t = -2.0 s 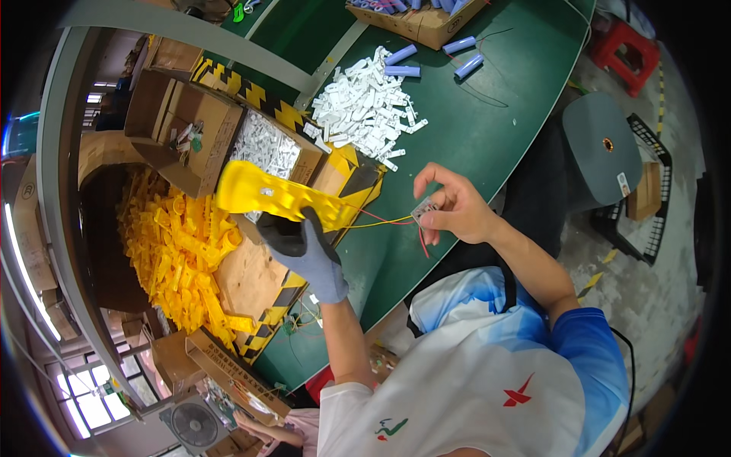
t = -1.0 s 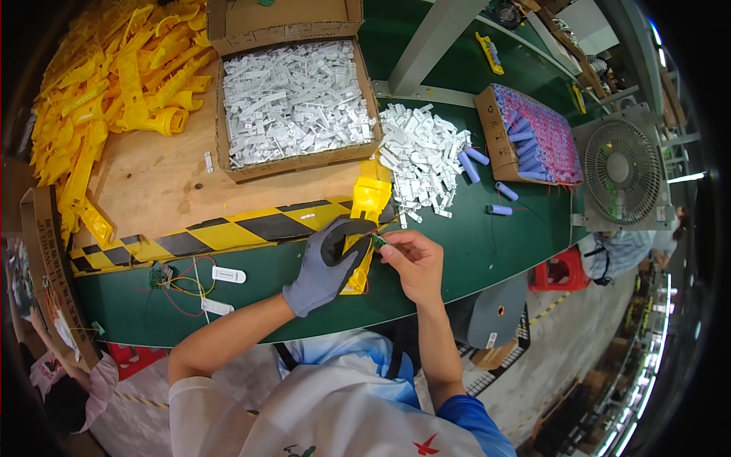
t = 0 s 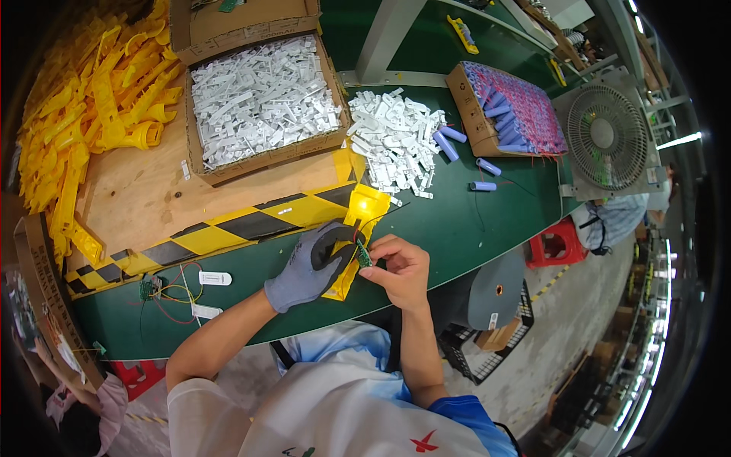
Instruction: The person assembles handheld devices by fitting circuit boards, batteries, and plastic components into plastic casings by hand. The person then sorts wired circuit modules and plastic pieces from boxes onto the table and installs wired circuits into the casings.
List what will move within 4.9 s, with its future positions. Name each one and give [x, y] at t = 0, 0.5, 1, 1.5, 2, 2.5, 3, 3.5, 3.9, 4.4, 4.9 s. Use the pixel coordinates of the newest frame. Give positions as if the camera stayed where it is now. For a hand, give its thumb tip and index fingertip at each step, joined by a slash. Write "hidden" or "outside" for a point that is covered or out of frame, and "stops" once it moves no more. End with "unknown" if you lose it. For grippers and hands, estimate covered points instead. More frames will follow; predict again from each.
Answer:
yellow plastic casing: [355, 238] [348, 235] [357, 232] [365, 233] [359, 240] [342, 245] [338, 245] [343, 247] [343, 245] [336, 240] [330, 241]
green wired circuit board: [363, 255] [360, 244] [365, 242] [372, 230] [370, 232] [348, 229] [344, 226] [345, 231] [346, 229] [342, 228] [336, 228]
small white plastic piece: hidden hidden hidden hidden hidden hidden hidden hidden [413, 177] [355, 221] [347, 228]
left hand: [345, 252]/[352, 241] [344, 248]/[347, 235] [348, 239]/[349, 204] [355, 244]/[363, 216] [352, 236]/[358, 218] [337, 232]/[338, 221] [331, 224]/[335, 224] [333, 231]/[331, 197] [336, 230]/[339, 199] [330, 234]/[330, 217] [331, 234]/[328, 216]
right hand: [361, 270]/[370, 253] [366, 253]/[368, 241] [376, 246]/[376, 236] [384, 235]/[385, 224] [383, 235]/[385, 227] [359, 228]/[359, 222] [353, 233]/[348, 223] [426, 175]/[424, 174] [405, 179]/[413, 173] [359, 232]/[360, 225] [347, 246]/[345, 231]

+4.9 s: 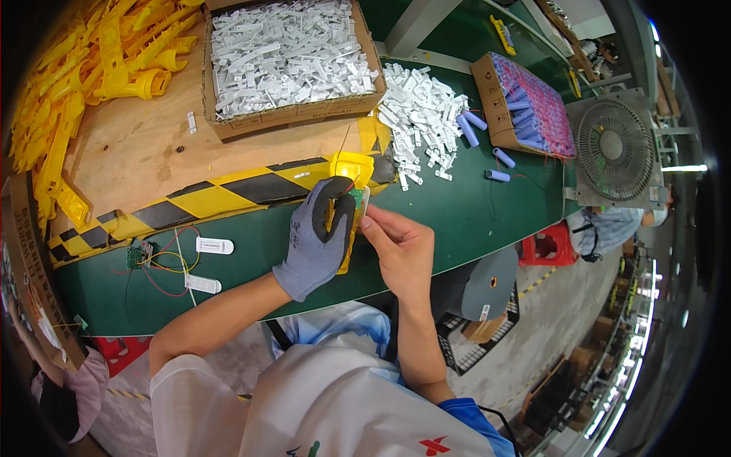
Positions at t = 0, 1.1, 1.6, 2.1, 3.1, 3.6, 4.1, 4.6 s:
yellow plastic casing: [347, 213] [347, 209] [350, 212] [347, 215] [350, 208] [371, 231] [374, 228] [359, 221]
green wired circuit board: [355, 199] [356, 197] [358, 198] [356, 202] [330, 196] hidden hidden hidden
small white plastic piece: [365, 200] [363, 198] [366, 199] [363, 202] [342, 187] hidden hidden hidden
left hand: [349, 205]/[348, 185] [350, 207]/[346, 185] [350, 206]/[350, 187] [350, 211]/[352, 195] [312, 215]/[288, 173] [350, 236]/[368, 216] [347, 235]/[358, 224] [337, 228]/[344, 211]
right hand: [364, 219]/[362, 204] [359, 219]/[364, 186] [365, 215]/[366, 191] [365, 220]/[366, 193] [363, 249]/[381, 210] [375, 252]/[385, 212] [389, 251]/[398, 217] [492, 186]/[493, 174]

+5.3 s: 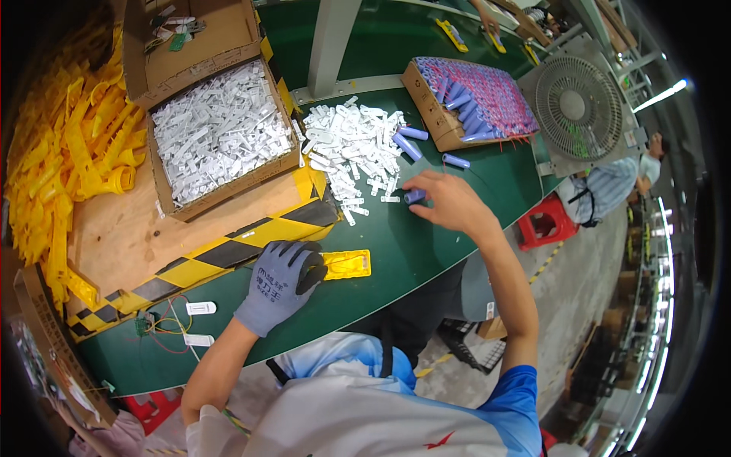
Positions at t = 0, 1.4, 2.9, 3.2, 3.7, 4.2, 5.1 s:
yellow plastic casing: [331, 265] [314, 273] [319, 274] [318, 273] stops
purple battery with wires: [416, 195] [345, 261] [342, 265] stops
small white plastic piece: hidden hidden hidden [373, 177] [374, 248] [373, 265] [373, 263]
right hand: [418, 205]/[413, 187] [354, 268]/[346, 254] [374, 175]/[374, 169] [367, 178]/[371, 174] [381, 244]/[381, 236] [383, 268]/[381, 259] [372, 267]/[373, 260]

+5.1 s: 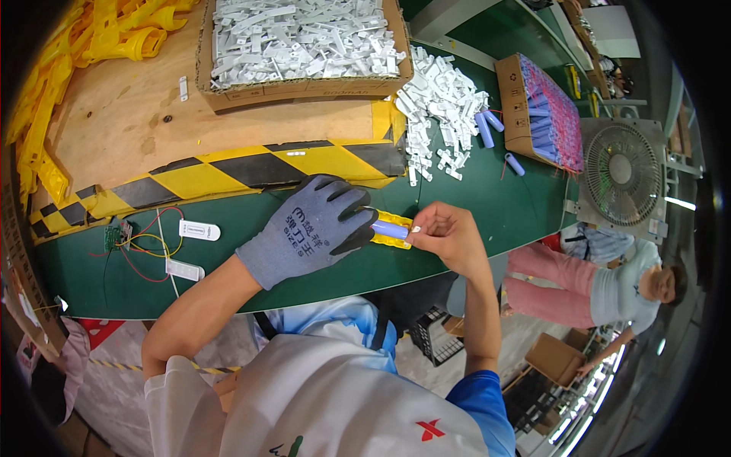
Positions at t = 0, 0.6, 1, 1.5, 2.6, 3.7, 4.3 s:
yellow plastic casing: [375, 226] [389, 230] [574, 84] outside hidden [540, 28] [540, 28]
green wired circuit board: hidden [357, 229] [549, 74] hidden hidden hidden hidden
purple battery with wires: [389, 230] [395, 238] [557, 104] hidden hidden hidden hidden
small white plastic piece: [412, 232] [423, 250] hidden hidden hidden hidden hidden
wired circuit board with white tab: [153, 238] [153, 238] [153, 238] [153, 238] [151, 237] [411, 279] [395, 263]
yellow plastic casing: hidden hidden hidden hidden hidden [152, 39] [149, 96]
left hand: [362, 240]/[370, 218] [352, 258]/[375, 217] [354, 247]/[378, 214] [379, 246]/[385, 220] [242, 296]/[233, 274] [134, 64]/[145, 26] [151, 119]/[153, 71]
right hand: [410, 235]/[412, 228] [406, 263]/[414, 230] [549, 128]/[561, 124] outside/[479, 10] [208, 226]/[212, 206] [409, 235]/[418, 227] [400, 222]/[396, 211]

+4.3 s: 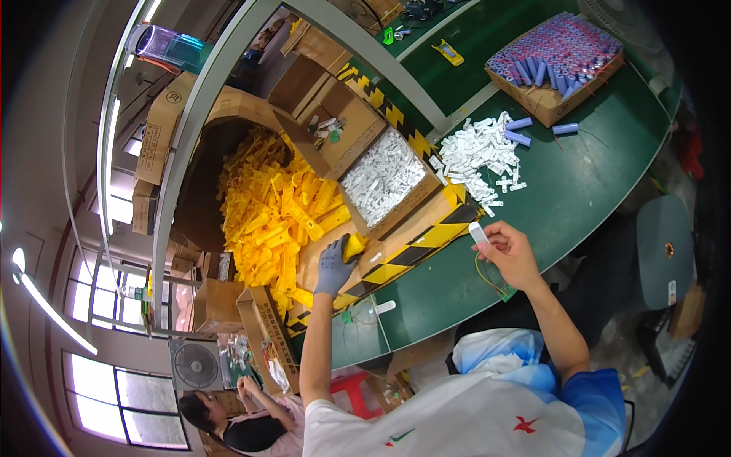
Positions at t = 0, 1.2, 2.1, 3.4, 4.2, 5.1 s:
wired circuit board with white tab: [489, 268] [471, 264] hidden [490, 269] [485, 252] [473, 253]
yellow plastic casing: [352, 246] [415, 273] [454, 255] [416, 208] [432, 226] [460, 270]
left hand: [358, 256]/[348, 234] [430, 289]/[408, 259] [430, 265]/[421, 228] [417, 208]/[419, 201] [445, 253]/[432, 229] [465, 252]/[464, 244]
right hand: [484, 243]/[483, 239] [465, 258]/[464, 252] [495, 262]/[471, 241] [494, 286]/[484, 242] [488, 238]/[484, 239] [483, 254]/[483, 253]

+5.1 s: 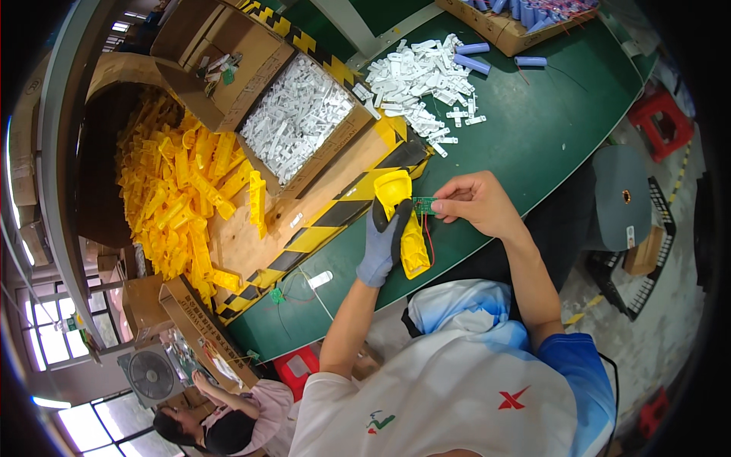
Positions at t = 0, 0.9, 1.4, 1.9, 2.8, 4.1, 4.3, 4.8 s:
wired circuit board with white tab: [424, 206] [408, 208] [403, 200] [402, 200] [414, 194] [410, 194] [411, 193] [405, 202]
yellow plastic casing: [404, 224] [408, 221] [406, 216] [405, 215] [420, 210] [417, 211] [418, 210] [412, 216]
left hand: [408, 202]/[404, 192] [383, 192]/[404, 192] [397, 200]/[400, 189] [392, 198]/[406, 193] [403, 198]/[416, 188] stops
right hand: [435, 205]/[434, 203] [420, 204]/[418, 202] [416, 196]/[417, 195] [416, 201]/[417, 201] [424, 194]/[426, 195] [420, 194]/[423, 198] [420, 191]/[424, 197] [422, 197]/[426, 200]

